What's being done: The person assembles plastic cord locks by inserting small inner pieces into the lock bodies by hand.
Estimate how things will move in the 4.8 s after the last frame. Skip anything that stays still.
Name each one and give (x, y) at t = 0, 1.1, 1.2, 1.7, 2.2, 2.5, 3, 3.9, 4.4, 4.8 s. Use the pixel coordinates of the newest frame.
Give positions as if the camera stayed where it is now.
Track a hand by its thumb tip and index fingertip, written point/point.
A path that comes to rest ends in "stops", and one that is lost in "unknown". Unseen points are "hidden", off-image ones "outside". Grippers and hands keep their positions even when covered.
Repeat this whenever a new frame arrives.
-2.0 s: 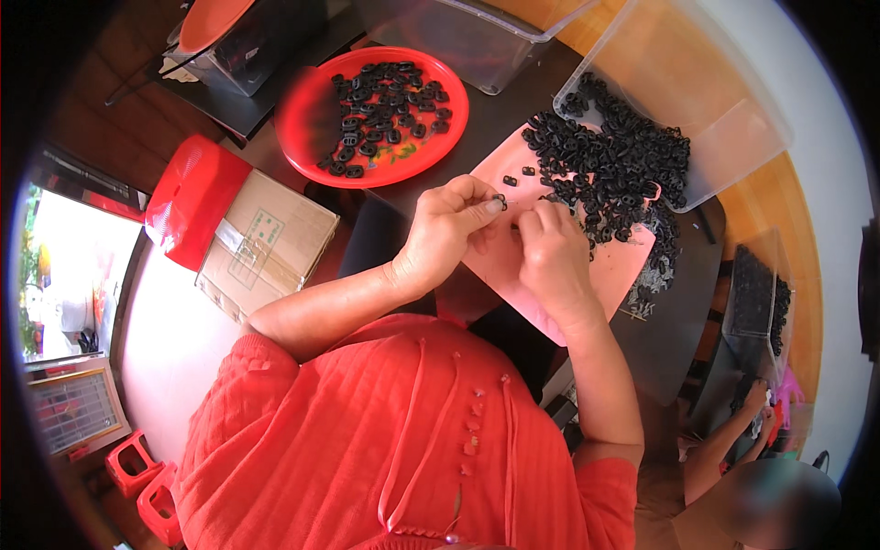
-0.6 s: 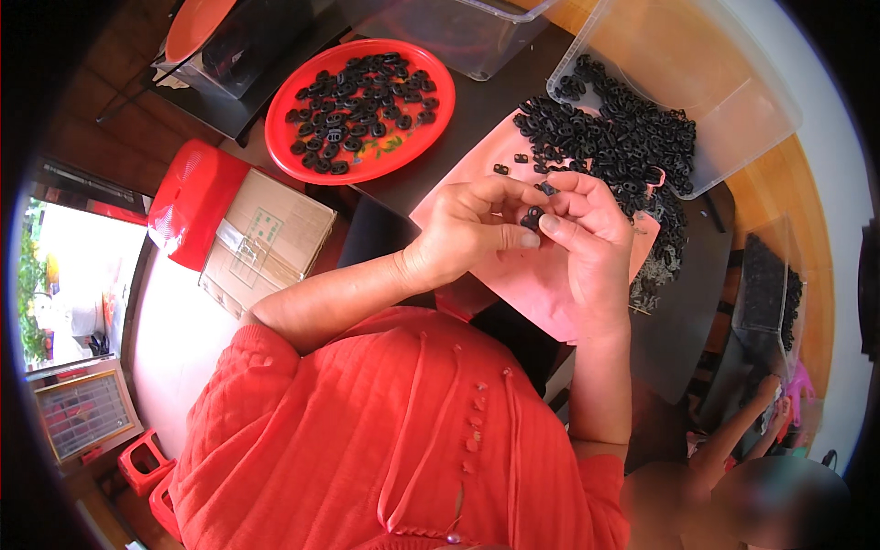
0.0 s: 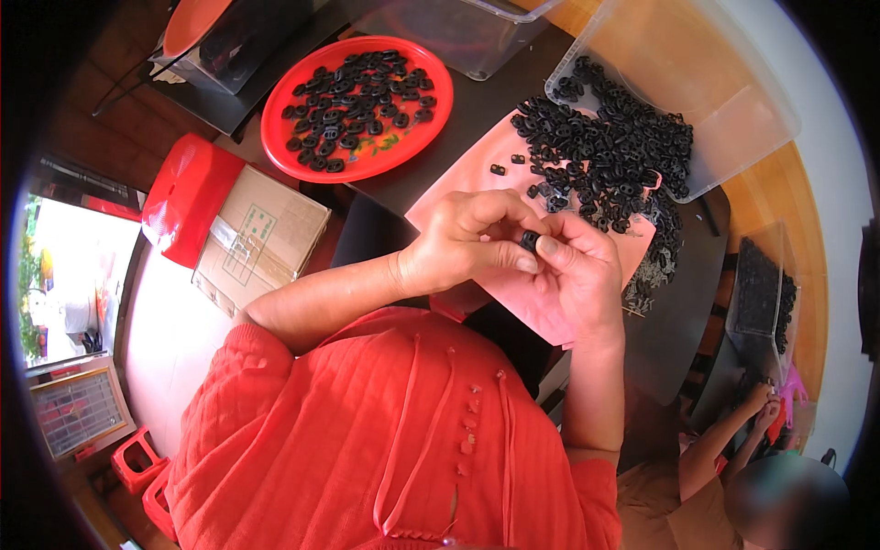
black oval cord lock body: (529, 241) (511, 254) (509, 255) (535, 238) (527, 250) (537, 254) (547, 260) (539, 274) (548, 290) (531, 293)
left hand: (528, 265)/(536, 236) (520, 287)/(515, 248) (521, 290)/(517, 251) (519, 245)/(519, 246) (515, 259)/(512, 260) (526, 257)/(523, 263) (535, 262)/(526, 272) (523, 269)/(521, 274) (536, 275)/(544, 285) (524, 291)/(537, 289)
right hand: (546, 235)/(536, 238) (530, 244)/(521, 253) (528, 244)/(519, 255) (551, 239)/(546, 245) (530, 265)/(535, 232) (532, 268)/(543, 237) (535, 276)/(553, 246) (521, 277)/(553, 258) (519, 308)/(561, 272) (508, 310)/(543, 277)

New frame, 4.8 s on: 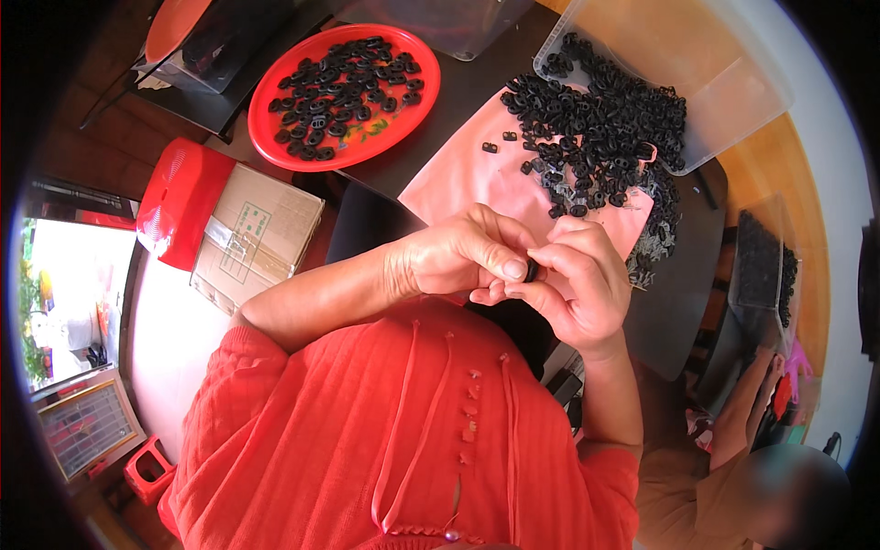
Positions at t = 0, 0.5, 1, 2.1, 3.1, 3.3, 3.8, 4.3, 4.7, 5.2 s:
black oval cord lock body: (531, 269) (523, 264) (519, 265) hidden (533, 279) (531, 276) (578, 266) (687, 187) (695, 191) (695, 191)
left hand: (524, 268)/(536, 266) (512, 266)/(528, 259) (508, 271)/(527, 262) (511, 253)/(508, 252) (517, 287)/(532, 274) (526, 264)/(531, 273) (550, 252)/(551, 257) (525, 239)/(529, 237) (526, 257)/(530, 254) (505, 286)/(511, 282)
right hand: (508, 289)/(542, 252) (499, 283)/(531, 241) (506, 286)/(530, 247) (505, 267)/(525, 239) (510, 302)/(545, 261) (507, 298)/(541, 256) (584, 263)/(604, 257) (692, 188)/(695, 189) (685, 209)/(689, 207) (591, 231)/(595, 228)

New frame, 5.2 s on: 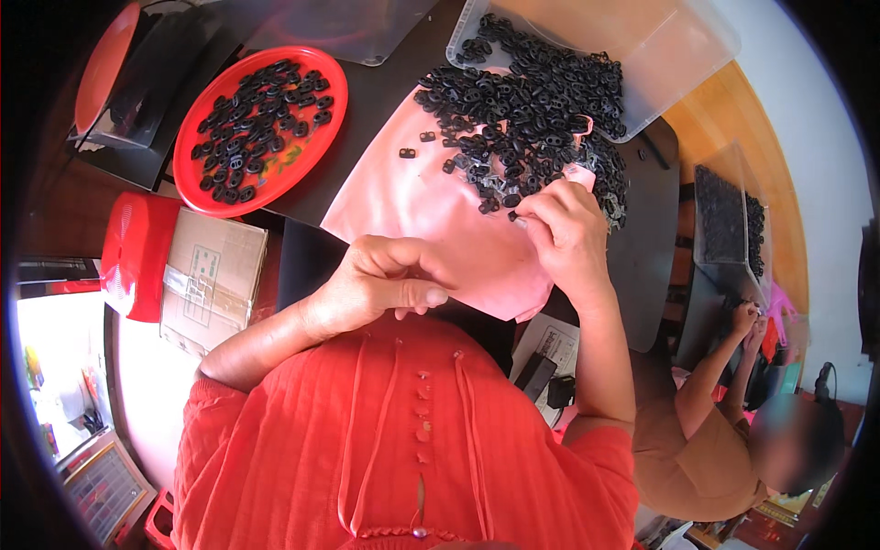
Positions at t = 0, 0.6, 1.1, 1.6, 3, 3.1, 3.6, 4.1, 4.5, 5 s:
small black cord lock insert: (513, 216) (513, 216) (513, 216) (513, 216) (516, 223) (516, 224) (494, 235) (483, 226) (474, 220) (466, 213)
left hand: (441, 295)/(448, 289) (438, 270)/(440, 270) (472, 219)/(481, 213) (475, 219)/(483, 212) (505, 220)/(506, 209) (517, 224)/(515, 219) (492, 226)/(490, 223) (477, 235)/(476, 235) (467, 208)/(471, 217) (464, 206)/(466, 209)
right hand: (530, 217)/(533, 214) (510, 224)/(505, 216) (529, 223)/(534, 220) (557, 249)/(569, 249) (553, 238)/(561, 236) (546, 232)/(553, 229) (505, 220)/(511, 214) (490, 215)/(496, 213) (485, 202)/(490, 200) (484, 201)/(490, 198)

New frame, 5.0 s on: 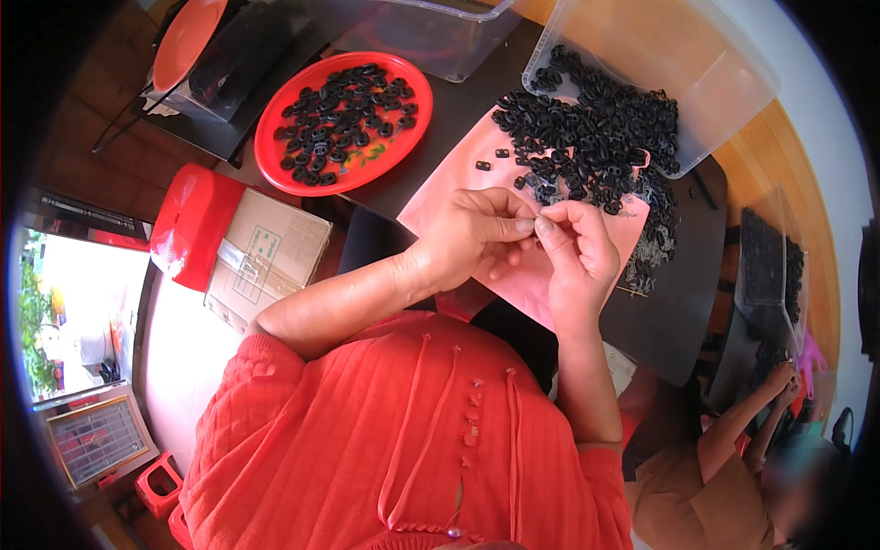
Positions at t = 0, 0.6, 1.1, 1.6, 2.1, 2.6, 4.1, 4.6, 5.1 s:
small black cord lock insert: (531, 227) (522, 219) (525, 221) (518, 224) (522, 231) (522, 235) (516, 218) (477, 185) (491, 198)
left hand: (531, 219)/(532, 223) (517, 219)/(519, 220) (516, 224)/(519, 223) (511, 228)/(515, 224) (511, 234)/(513, 226) (511, 238)/(514, 235) (511, 223)/(509, 227) (468, 185)/(474, 192) (482, 200)/(484, 207)
right hand: (549, 217)/(555, 215) (535, 220)/(539, 218) (538, 225)/(541, 219) (528, 231)/(532, 229) (538, 235)/(541, 236) (526, 241)/(534, 240) (559, 160)/(558, 147) (537, 225)/(544, 224) (535, 235)/(535, 230)

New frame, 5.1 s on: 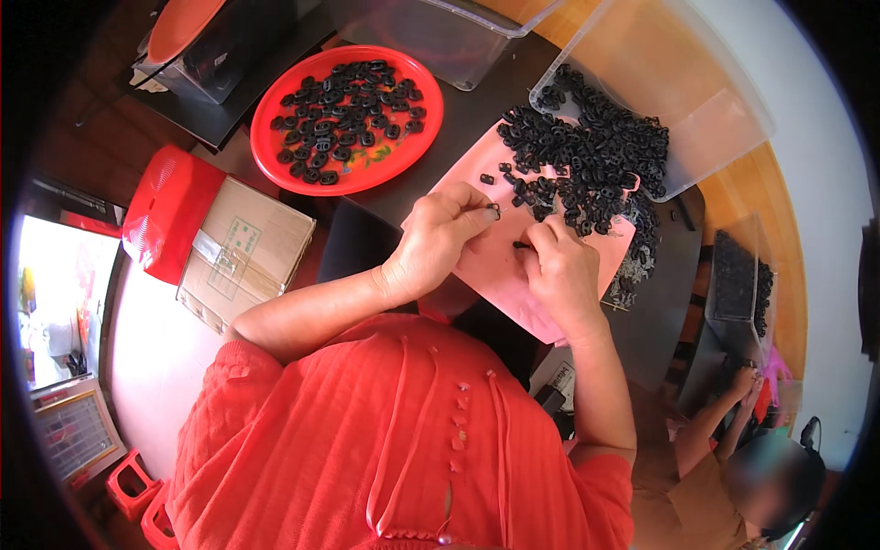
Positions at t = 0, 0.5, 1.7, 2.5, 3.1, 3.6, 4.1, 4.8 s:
small black cord lock insert: (494, 210) (515, 229) (512, 224) (515, 226) hidden hidden hidden hidden
black oval cord lock body: (521, 245) (540, 220) (527, 228) (525, 226) (526, 226) (522, 246) (520, 244) (527, 269)
left hand: (487, 213)/(487, 219) (508, 229)/(508, 235) (509, 224)/(508, 231) (514, 228)/(511, 235) (517, 238)/(515, 229) (522, 270)/(534, 239) (519, 263)/(530, 238) (520, 292)/(531, 265)
right hand: (531, 249)/(532, 244) (545, 228)/(547, 219) (532, 229)/(534, 227) (537, 227)/(537, 214) (537, 228)/(540, 212) (535, 240)/(540, 213) (531, 243)/(529, 238) (539, 263)/(531, 268)

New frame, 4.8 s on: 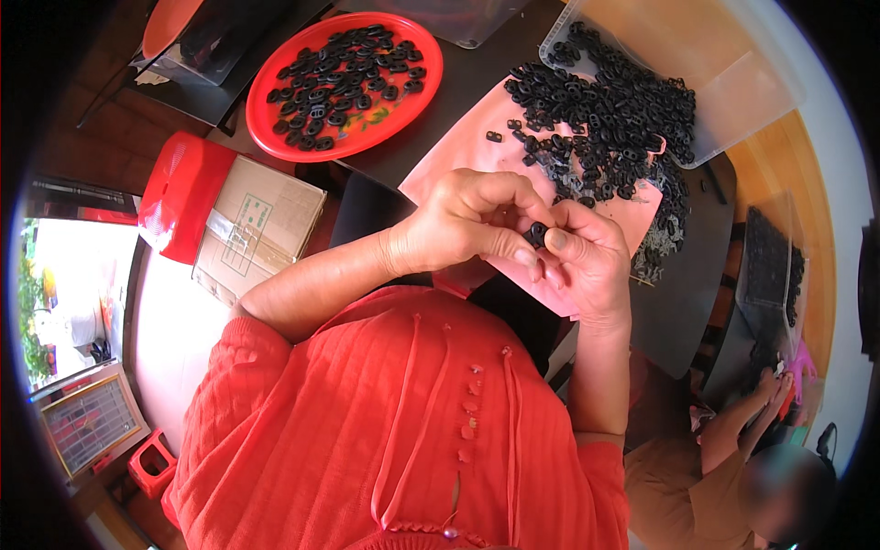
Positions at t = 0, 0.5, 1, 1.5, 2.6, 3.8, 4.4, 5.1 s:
left hand: (529, 260)/(543, 229) (526, 252)/(531, 230) (382, 76)/(392, 49) (586, 219)/(592, 206) (538, 185)/(548, 179) (558, 199)/(556, 192) (580, 217)/(571, 210) (524, 197)/(533, 190)
right hand: (551, 227)/(543, 233) (541, 229)/(530, 241) (623, 227)/(625, 221) (617, 231)/(625, 228) (584, 236)/(590, 231) (600, 232)/(606, 229) (588, 211)/(591, 209) (593, 211)/(596, 213)

